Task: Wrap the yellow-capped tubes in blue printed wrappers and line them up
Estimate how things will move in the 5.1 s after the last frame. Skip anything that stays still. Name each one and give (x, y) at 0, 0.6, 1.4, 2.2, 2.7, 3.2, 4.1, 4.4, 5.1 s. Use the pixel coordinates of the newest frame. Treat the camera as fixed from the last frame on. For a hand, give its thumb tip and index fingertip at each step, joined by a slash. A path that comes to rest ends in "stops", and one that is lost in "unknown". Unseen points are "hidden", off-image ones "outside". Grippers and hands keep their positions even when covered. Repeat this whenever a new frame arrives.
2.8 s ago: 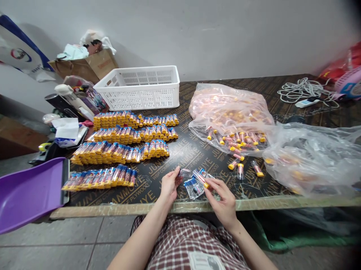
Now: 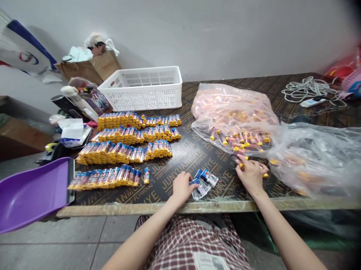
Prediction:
yellow-capped tube: (240, 164) (213, 173) (196, 177) (199, 188) (194, 173) (174, 147) stops
blue printed wrapper: (195, 182) (194, 178) (186, 172) (197, 183) (193, 171) (173, 146) stops
yellow-capped tube: hidden (238, 162) (238, 162) (238, 162) (238, 162) (238, 162) (209, 174) (205, 180) (191, 179)
blue printed wrapper: hidden hidden hidden hidden hidden (195, 185) (189, 174) (186, 173) (180, 169)
left hand: (197, 184)/(192, 182) (193, 175)/(189, 175) (186, 168)/(184, 171) (203, 184)/(201, 188) (191, 172)/(195, 179) (192, 185)/(192, 184) (189, 171)/(185, 170) (182, 167)/(182, 172) (187, 169)/(182, 168)
right hand: (238, 165)/(238, 157) (218, 180)/(217, 174) (207, 190)/(200, 181) (205, 199)/(200, 173) (198, 180)/(195, 157) (177, 156)/(170, 141) (208, 175)/(208, 169) (202, 181)/(205, 175) (197, 188)/(195, 180)

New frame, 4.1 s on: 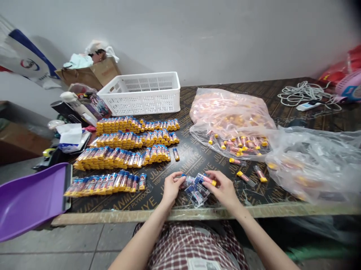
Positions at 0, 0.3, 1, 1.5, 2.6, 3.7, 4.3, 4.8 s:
yellow-capped tube: (207, 180) (204, 186) (189, 184) (192, 191) (189, 189) (177, 154) stops
blue printed wrapper: (188, 179) (185, 178) (179, 174) (192, 187) (188, 185) (176, 152) stops
yellow-capped tube: (236, 161) (236, 161) (236, 161) (236, 161) (236, 161) (234, 158) (210, 175) (198, 181)
blue printed wrapper: hidden hidden hidden hidden hidden (193, 192) (185, 178) (184, 177)
left hand: (187, 177)/(184, 175) (181, 172)/(181, 177) (185, 174)/(181, 173) (194, 185)/(193, 190) (190, 183)/(190, 187) (187, 187)/(188, 189) (186, 176)/(183, 176) (180, 171)/(179, 177)
right hand: (206, 180)/(206, 174) (201, 186)/(203, 180) (196, 193)/(194, 186) (197, 199)/(193, 174) (194, 198)/(190, 171) (231, 160)/(227, 154) (212, 179)/(209, 174) (204, 189)/(198, 181)

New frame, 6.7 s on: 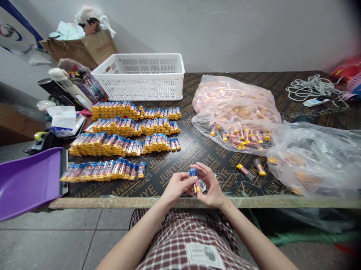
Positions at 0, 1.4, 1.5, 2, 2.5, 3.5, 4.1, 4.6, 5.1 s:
yellow-capped tube: (196, 182) (182, 143) stops
blue printed wrapper: (194, 178) (181, 141) stops
yellow-capped tube: (245, 171) (243, 168) (242, 165) (201, 171) (190, 175) (195, 182) (184, 141) hidden hidden
blue printed wrapper: hidden (193, 181) (192, 179) (181, 167) (180, 168) (193, 178) (184, 140) hidden hidden
blue printed wrapper: hidden hidden hidden hidden hidden hidden (189, 180) (190, 179) (183, 165)
left hand: (198, 178)/(197, 182) (186, 179)/(185, 179) (186, 177)/(184, 177) (181, 164)/(179, 165) (178, 161)/(178, 166) (197, 177)/(197, 181) (189, 177)/(185, 174) (185, 179)/(184, 180) (183, 163)/(181, 164)
right hand: (198, 192)/(197, 165) (241, 168)/(237, 160) (236, 166)/(233, 158) (206, 178)/(203, 171) (199, 183)/(194, 176) (198, 191)/(194, 166) (187, 150)/(183, 132) (198, 136)/(198, 125) (214, 135)/(213, 132)

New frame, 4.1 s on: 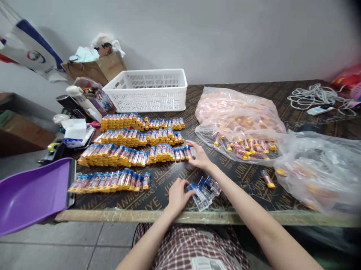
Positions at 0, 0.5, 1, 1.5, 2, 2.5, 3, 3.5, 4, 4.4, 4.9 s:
yellow-capped tube: hidden hidden (220, 142) (203, 181) (193, 186) (197, 190) (197, 189) (190, 171) (180, 151) hidden hidden
blue printed wrapper: (195, 192) (196, 191) (188, 176) (185, 175) (187, 176) (196, 186) (195, 185) (190, 168) (180, 149) hidden hidden
yellow-capped tube: hidden hidden hidden hidden hidden hidden hidden hidden hidden (240, 146) (246, 181)
left hand: (194, 189)/(191, 186) (191, 191)/(190, 192) (189, 175)/(187, 176) (182, 169)/(180, 174) (195, 179)/(191, 174) (201, 186)/(200, 191) (200, 186)/(200, 190) (187, 173)/(191, 178) (193, 191)/(190, 188) (190, 186)/(190, 188) (193, 188)/(192, 190)
right hand: (192, 161)/(187, 143) (203, 146)/(202, 135) (218, 146)/(217, 143) (208, 190)/(203, 180) (202, 192)/(198, 178) (202, 201)/(196, 175) (201, 200)/(197, 174) (193, 178)/(188, 157) (180, 158)/(175, 142) (233, 145)/(233, 140) (247, 166)/(243, 162)

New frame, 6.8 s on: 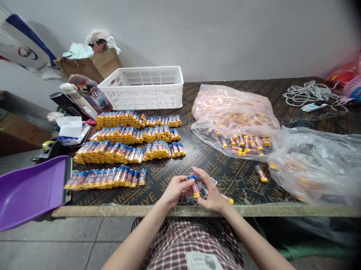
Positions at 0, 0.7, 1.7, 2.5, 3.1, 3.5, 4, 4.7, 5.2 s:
yellow-capped tube: (227, 200) (227, 200) (227, 200) (203, 180) (195, 182) (189, 181) (193, 190) (192, 184) (175, 146)
blue printed wrapper: hidden hidden (187, 188) (182, 178) (181, 175) (182, 174) (192, 184) (192, 182) (174, 145)
left hand: (195, 180)/(195, 183) (191, 176)/(193, 181) (185, 184)/(184, 183) (182, 174)/(178, 174) (177, 168)/(176, 174) (182, 171)/(182, 171) (196, 186)/(195, 186) (190, 177)/(191, 181) (185, 185)/(184, 185)
right hand: (200, 195)/(194, 171) (198, 192)/(191, 169) (221, 188)/(219, 180) (205, 184)/(203, 177) (202, 191)/(199, 185) (199, 192)/(193, 188) (198, 198)/(192, 175) (196, 190)/(190, 168) (174, 153)/(168, 138)

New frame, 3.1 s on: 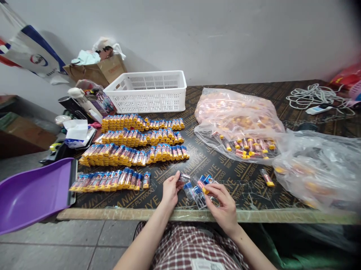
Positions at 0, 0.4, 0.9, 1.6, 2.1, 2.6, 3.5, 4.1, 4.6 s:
yellow-capped tube: (200, 185) (193, 184) (198, 193) (197, 188) (178, 148) hidden hidden hidden hidden
blue printed wrapper: (185, 178) (187, 178) (197, 188) (197, 185) (178, 147) hidden hidden hidden hidden
yellow-capped tube: (267, 178) (267, 178) (267, 178) (267, 178) (267, 178) (270, 173) (202, 187) (202, 190) (203, 193)
blue printed wrapper: hidden hidden hidden hidden (189, 188) (187, 180) (188, 178) (192, 179) (200, 188)
left hand: (181, 171)/(180, 178) (187, 174)/(186, 174) (201, 190)/(200, 189) (195, 180)/(195, 184) (189, 188)/(188, 188) (188, 179)/(185, 178) (185, 172)/(184, 178) (197, 183)/(194, 178) (206, 188)/(204, 189)
right hand: (208, 195)/(204, 188) (204, 195)/(198, 192) (203, 202)/(196, 178) (201, 193)/(195, 171) (178, 155)/(172, 141) (262, 174)/(262, 165) (205, 192)/(200, 186) (204, 199)/(199, 183) (206, 204)/(202, 178)

